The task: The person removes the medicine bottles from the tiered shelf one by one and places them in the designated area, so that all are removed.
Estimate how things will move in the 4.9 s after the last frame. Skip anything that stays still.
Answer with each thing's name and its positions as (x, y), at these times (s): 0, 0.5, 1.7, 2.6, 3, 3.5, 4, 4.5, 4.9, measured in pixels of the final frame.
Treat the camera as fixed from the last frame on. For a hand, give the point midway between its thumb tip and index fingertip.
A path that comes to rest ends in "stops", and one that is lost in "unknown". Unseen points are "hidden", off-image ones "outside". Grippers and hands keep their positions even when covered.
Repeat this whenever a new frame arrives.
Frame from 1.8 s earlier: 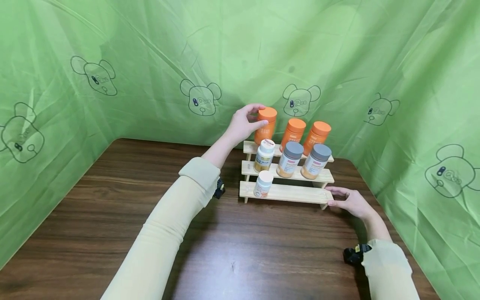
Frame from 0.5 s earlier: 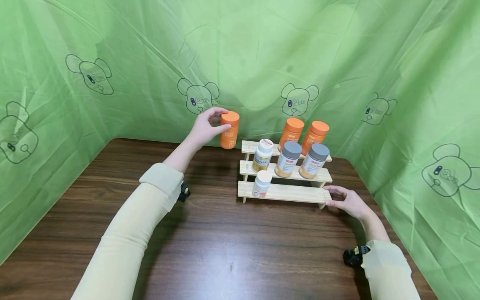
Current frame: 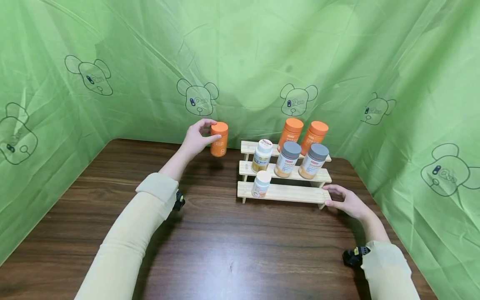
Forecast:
orange medicine bottle: (219, 139) (219, 144) (214, 149) stops
left hand: (216, 129) (213, 136) (209, 142) (210, 134) (220, 129) (231, 122) (246, 113) (265, 105) (278, 105)

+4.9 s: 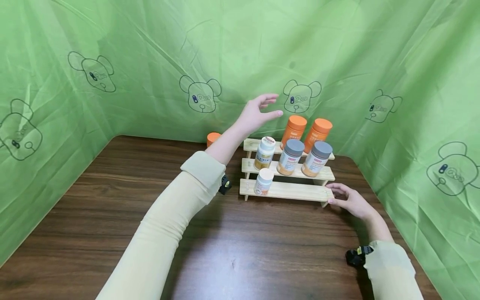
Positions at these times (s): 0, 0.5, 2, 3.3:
orange medicine bottle: (295, 130) (295, 130) (295, 131) (290, 122)
left hand: (281, 102) (294, 110) (302, 121) (298, 108)

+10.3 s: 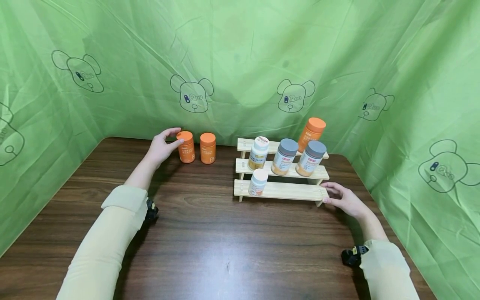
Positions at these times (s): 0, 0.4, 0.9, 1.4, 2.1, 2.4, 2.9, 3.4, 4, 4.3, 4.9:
left hand: (179, 133) (180, 130) (186, 127) (199, 124) (224, 124) (235, 125) (258, 123) (274, 118) (294, 118) (300, 116) (310, 120)

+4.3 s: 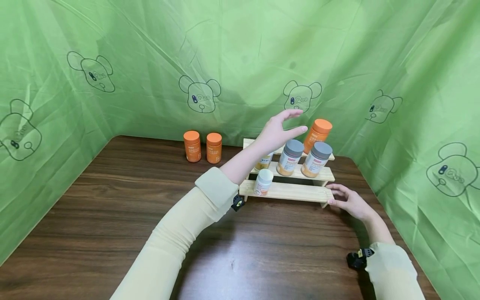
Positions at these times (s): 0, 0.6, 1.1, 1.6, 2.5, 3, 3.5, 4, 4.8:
orange medicine bottle: (319, 133) (319, 133) (319, 133) (319, 133) (319, 133) (316, 134) (313, 135) (310, 136) (309, 135)
left hand: (306, 118) (315, 121) (322, 124) (324, 122) (322, 126) (320, 128) (318, 127) (318, 124) (316, 124)

